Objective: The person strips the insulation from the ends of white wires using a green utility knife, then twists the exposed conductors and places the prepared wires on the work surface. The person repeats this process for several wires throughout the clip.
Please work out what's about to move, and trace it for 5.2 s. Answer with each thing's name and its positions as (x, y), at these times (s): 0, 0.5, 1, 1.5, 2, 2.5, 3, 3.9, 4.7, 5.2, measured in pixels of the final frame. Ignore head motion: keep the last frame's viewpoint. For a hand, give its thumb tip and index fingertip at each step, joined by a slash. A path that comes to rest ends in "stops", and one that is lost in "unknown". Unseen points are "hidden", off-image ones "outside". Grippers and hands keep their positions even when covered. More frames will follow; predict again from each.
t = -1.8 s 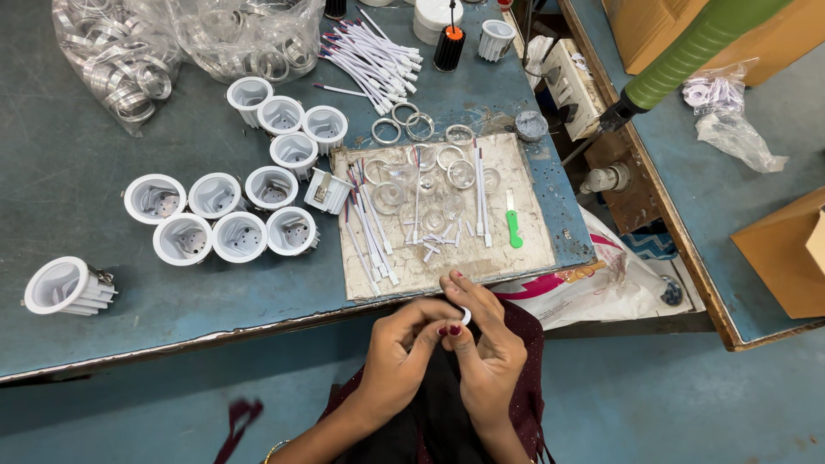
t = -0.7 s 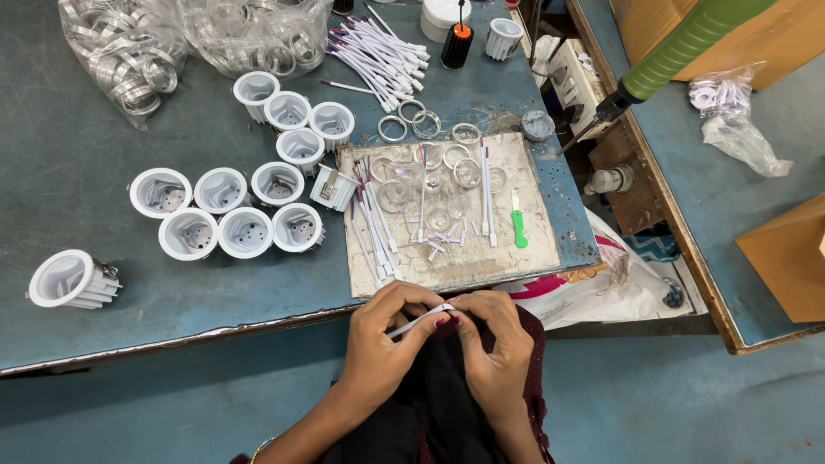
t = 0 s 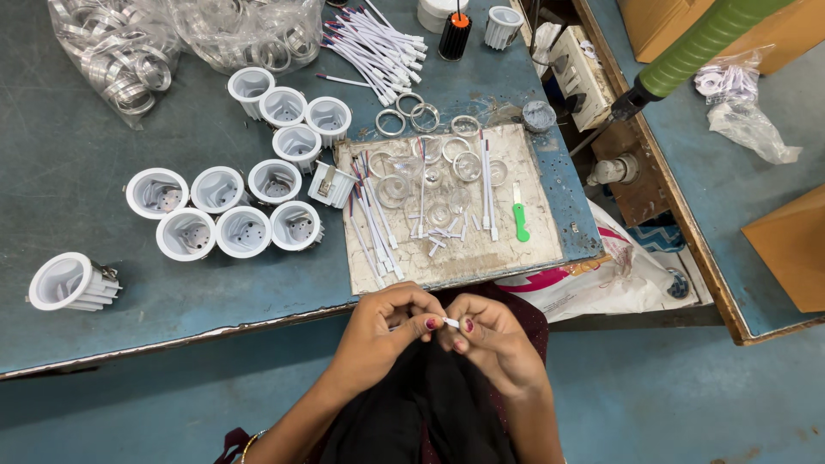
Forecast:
white wire with connector: (432, 321) (402, 320) (425, 315) (411, 302) (416, 314) (411, 304) (418, 310) (403, 341) (414, 357) (425, 364)
left hand: (440, 320)/(441, 320) (432, 313)/(428, 306) (432, 310)/(428, 308) (420, 301)/(422, 303) (426, 314)/(421, 311) (420, 303)/(416, 305) (424, 308)/(424, 301) (420, 347)/(422, 339) (449, 353)/(451, 358) (458, 377)/(452, 369)
right hand: (463, 322)/(453, 327) (446, 308)/(443, 303) (455, 312)/(449, 316) (438, 305)/(443, 293) (441, 319)/(433, 314) (435, 310)/(432, 303) (441, 315)/(434, 314) (445, 344)/(437, 339) (476, 358)/(472, 353) (478, 377)/(472, 364)

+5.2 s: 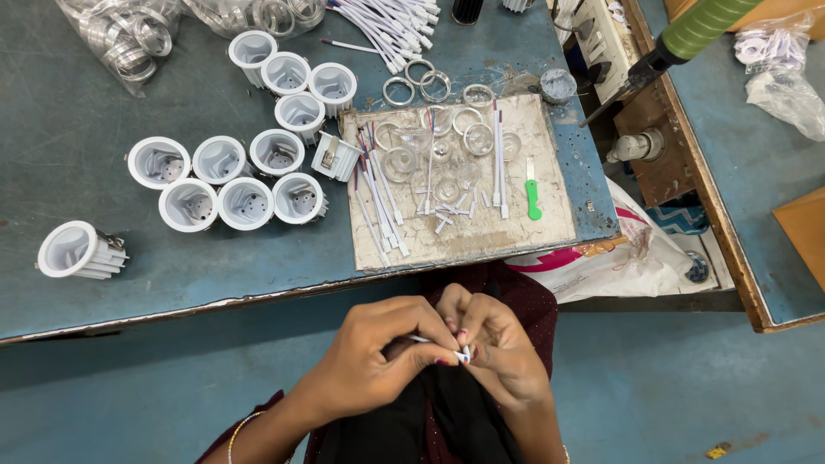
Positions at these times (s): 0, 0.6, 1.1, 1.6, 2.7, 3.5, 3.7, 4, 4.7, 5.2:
green utility knife: (531, 193) (531, 193) (531, 193) (531, 193) (531, 193) (531, 193) (531, 193) (531, 193) (531, 192) (549, 200)
white wire with connector: (418, 339) (416, 363) (412, 359) (417, 367) (419, 404) (351, 280) (366, 267) (371, 257) hidden hidden
left hand: (450, 354)/(444, 345) (454, 384)/(448, 378) (453, 378)/(447, 371) (460, 371)/(461, 368) (416, 410)/(414, 406) (340, 241)/(360, 247) (345, 230)/(362, 228) (321, 198)/(341, 197) (383, 203)/(385, 199) (527, 173)/(517, 165)
right hand: (471, 354)/(467, 341) (475, 387)/(474, 375) (479, 390)/(486, 371) (486, 381)/(480, 367) (449, 409)/(458, 397) (497, 198)/(500, 178) (437, 272)/(428, 261) (398, 305)/(395, 307) (520, 201)/(529, 196) (548, 211)/(564, 212)

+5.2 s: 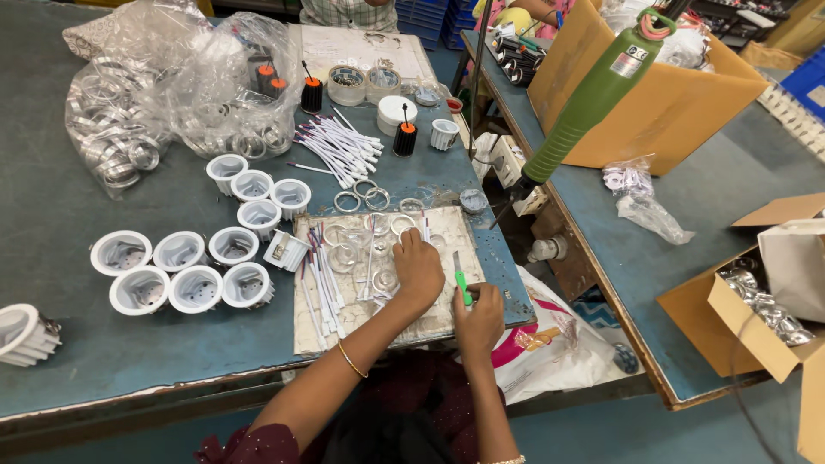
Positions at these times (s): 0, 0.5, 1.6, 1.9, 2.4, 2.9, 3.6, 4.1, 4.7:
green utility knife: (462, 282) (484, 286) (498, 372) (491, 369) (488, 373) (489, 373) (484, 374) (481, 375) (483, 383)
white wire with connector: (427, 235) (431, 234) (453, 364) (451, 364) (450, 368) (451, 369) (444, 372) (440, 375) (446, 383)
left hand: (434, 255)/(426, 250) (436, 244)/(426, 243) (469, 362)/(468, 366) (469, 362)/(466, 367) (471, 366)/(466, 373) (470, 367)/(466, 373) (467, 372)/(460, 380) (465, 379)/(458, 384) (464, 388)/(459, 379)
right hand: (458, 290)/(472, 290) (478, 289)/(488, 291) (501, 380)/(484, 384) (495, 379)/(480, 379) (493, 381)/(477, 384) (495, 382)/(477, 388) (491, 386)/(472, 397) (489, 388)/(473, 399) (491, 390)/(481, 415)

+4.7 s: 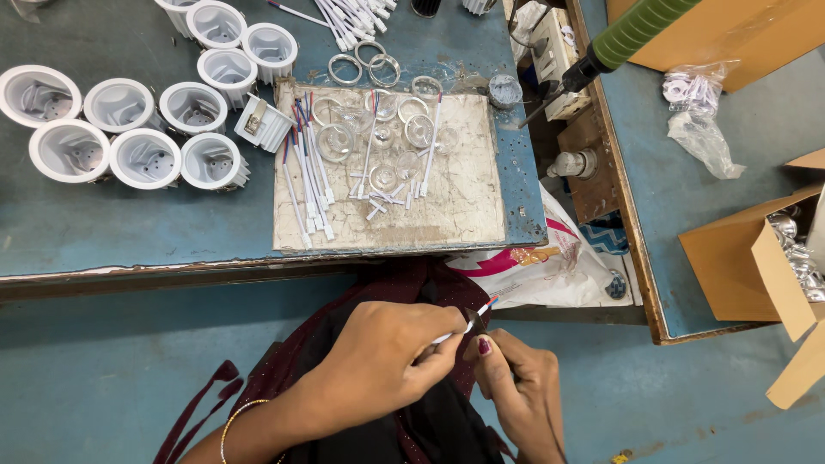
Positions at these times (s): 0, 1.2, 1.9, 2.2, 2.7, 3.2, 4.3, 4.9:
green utility knife: (482, 343) (485, 342) (479, 341) (478, 343) (472, 343) (486, 217) (469, 203) (469, 203)
white wire with connector: (438, 340) (444, 333) (428, 331) (427, 329) (423, 331) (382, 271) (422, 302) (413, 292)
left hand: (459, 346)/(454, 336) (471, 339)/(464, 326) (464, 331)/(460, 338) (460, 333)/(452, 341) (458, 335)/(449, 343) (390, 260)/(398, 268) (430, 302)/(417, 291) (416, 296)/(418, 279)
right hand: (487, 340)/(470, 361) (487, 341)/(465, 351) (482, 341)/(460, 354) (484, 341)/(457, 349) (479, 333)/(457, 356) (482, 199)/(483, 200) (436, 305)/(442, 289) (458, 292)/(467, 278)

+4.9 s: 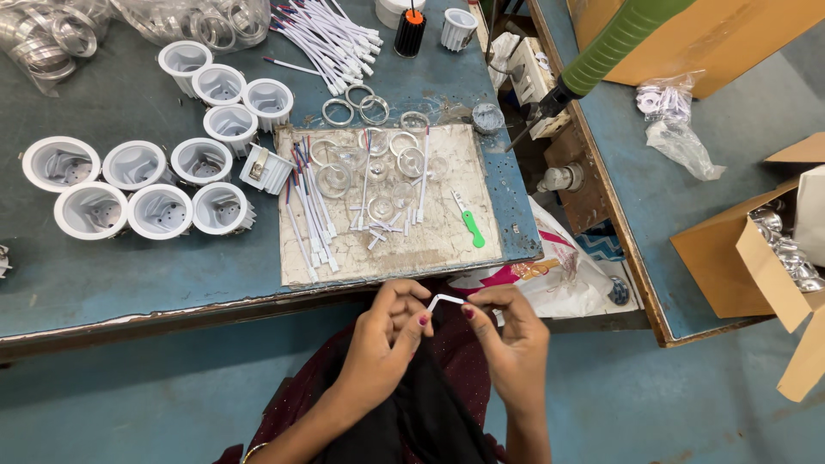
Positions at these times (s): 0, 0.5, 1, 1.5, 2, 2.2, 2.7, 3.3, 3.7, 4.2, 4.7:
white wire with connector: (424, 313) (424, 327) (431, 327) (431, 326) (403, 336) (403, 330) (396, 334) (399, 332) (397, 337) (398, 330) (391, 336)
left hand: (428, 317)/(428, 300) (428, 325)/(440, 315) (434, 323)/(424, 315) (436, 326)/(424, 318) (436, 332)/(433, 321) (432, 336)/(432, 328) (427, 337)/(430, 334) (425, 336)/(424, 322) (425, 344)/(430, 337) (414, 328)/(416, 326) (420, 333)/(422, 326)
right hand: (467, 310)/(475, 296) (440, 314)/(451, 288) (441, 323)/(450, 306) (444, 316)/(445, 317) (446, 326)/(449, 315) (445, 338)/(445, 333) (443, 342)/(438, 343) (443, 337)/(444, 330) (447, 342)/(438, 343) (435, 330)/(440, 317) (440, 336)/(432, 322)

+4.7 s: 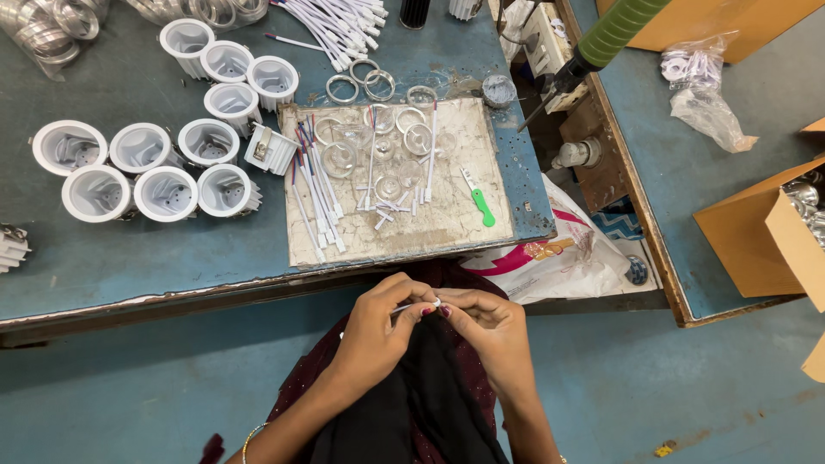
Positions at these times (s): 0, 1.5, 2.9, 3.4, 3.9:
white wire with connector: (398, 311) (395, 325) (257, 235) (274, 213) (285, 170)
left hand: (427, 308)/(429, 301) (425, 325)/(427, 320) (254, 212)/(274, 214) (252, 174)/(272, 175) (42, 158)/(74, 136)
right hand: (448, 311)/(439, 297) (439, 321)/(438, 321) (410, 214)/(407, 205) (290, 268)/(292, 270) (292, 199)/(306, 210)

